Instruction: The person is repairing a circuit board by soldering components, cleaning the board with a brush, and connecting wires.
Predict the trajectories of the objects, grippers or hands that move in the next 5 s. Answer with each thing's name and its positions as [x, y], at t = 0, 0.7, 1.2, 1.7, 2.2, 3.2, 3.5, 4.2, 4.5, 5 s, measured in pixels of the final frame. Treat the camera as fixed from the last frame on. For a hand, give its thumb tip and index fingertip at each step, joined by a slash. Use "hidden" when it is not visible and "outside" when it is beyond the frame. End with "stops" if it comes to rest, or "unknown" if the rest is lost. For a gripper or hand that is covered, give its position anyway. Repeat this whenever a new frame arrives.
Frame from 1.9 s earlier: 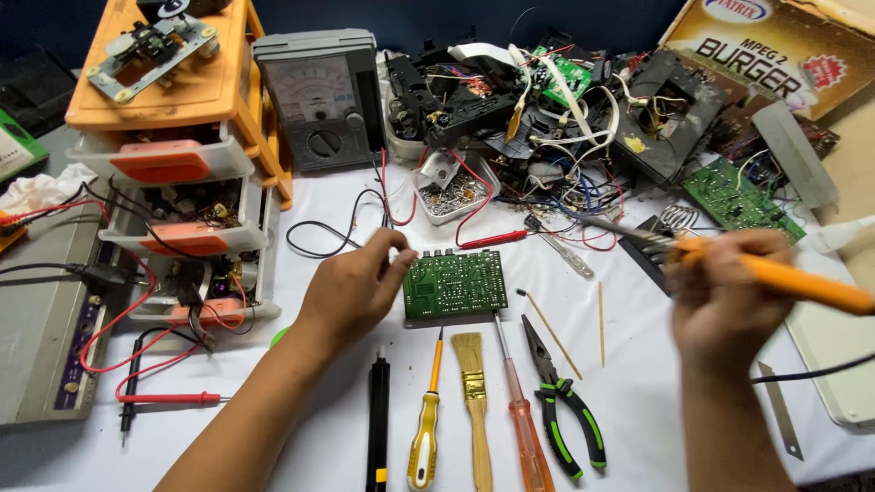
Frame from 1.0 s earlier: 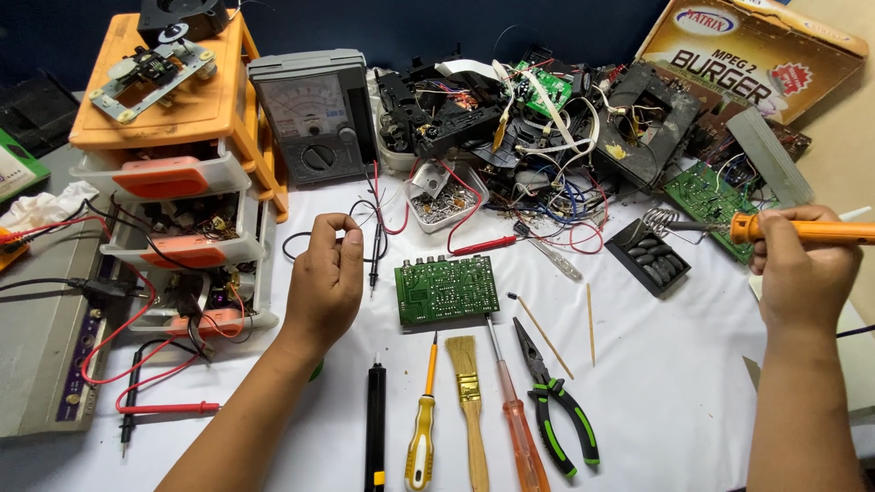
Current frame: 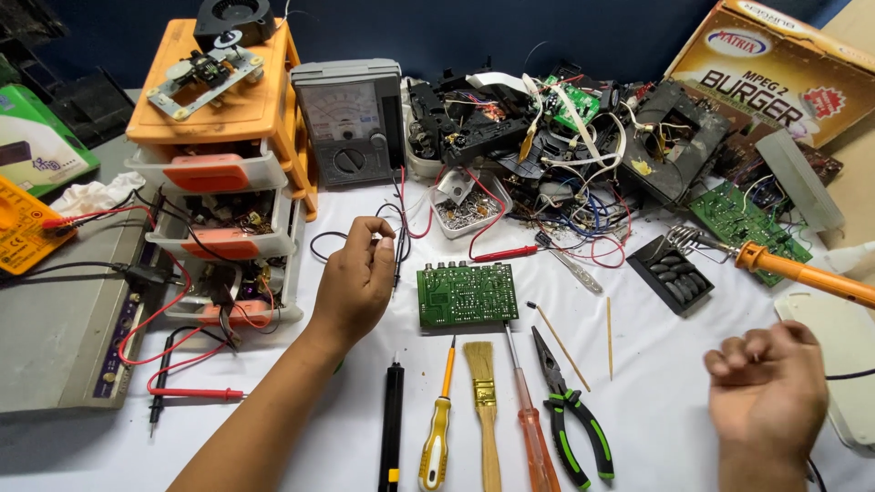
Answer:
thin wooden stick: [610, 338] [610, 338] [610, 338] [610, 338] [610, 338] [610, 338] [609, 324] [576, 246] [509, 245] [508, 264]
left hand: [386, 245]/[390, 243] [388, 259]/[409, 237] [391, 263]/[407, 252] [405, 270]/[403, 257] [426, 266]/[422, 246] [393, 241]/[390, 200] [396, 253]/[398, 209] [439, 344]/[451, 250] [436, 335]/[441, 255] [438, 327]/[439, 257]
right hand: [764, 334]/[785, 332] [498, 325]/[490, 265] [491, 325]/[490, 266] [510, 308]/[506, 265] [555, 274]/[551, 255] [634, 320]/[633, 295] [618, 362]/[610, 327] [569, 266]/[560, 258] [486, 264]/[484, 257] [487, 276]/[482, 274]

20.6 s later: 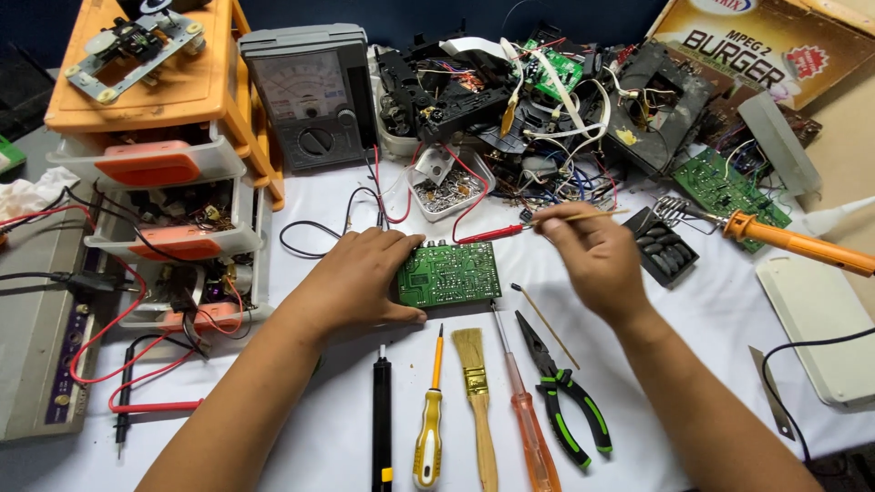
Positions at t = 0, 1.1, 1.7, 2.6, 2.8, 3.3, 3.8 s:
thin wooden stick: [580, 216] [527, 245] stops
right hand: [549, 223]/[535, 217] [498, 251]/[493, 245] [502, 255]/[500, 253] stops

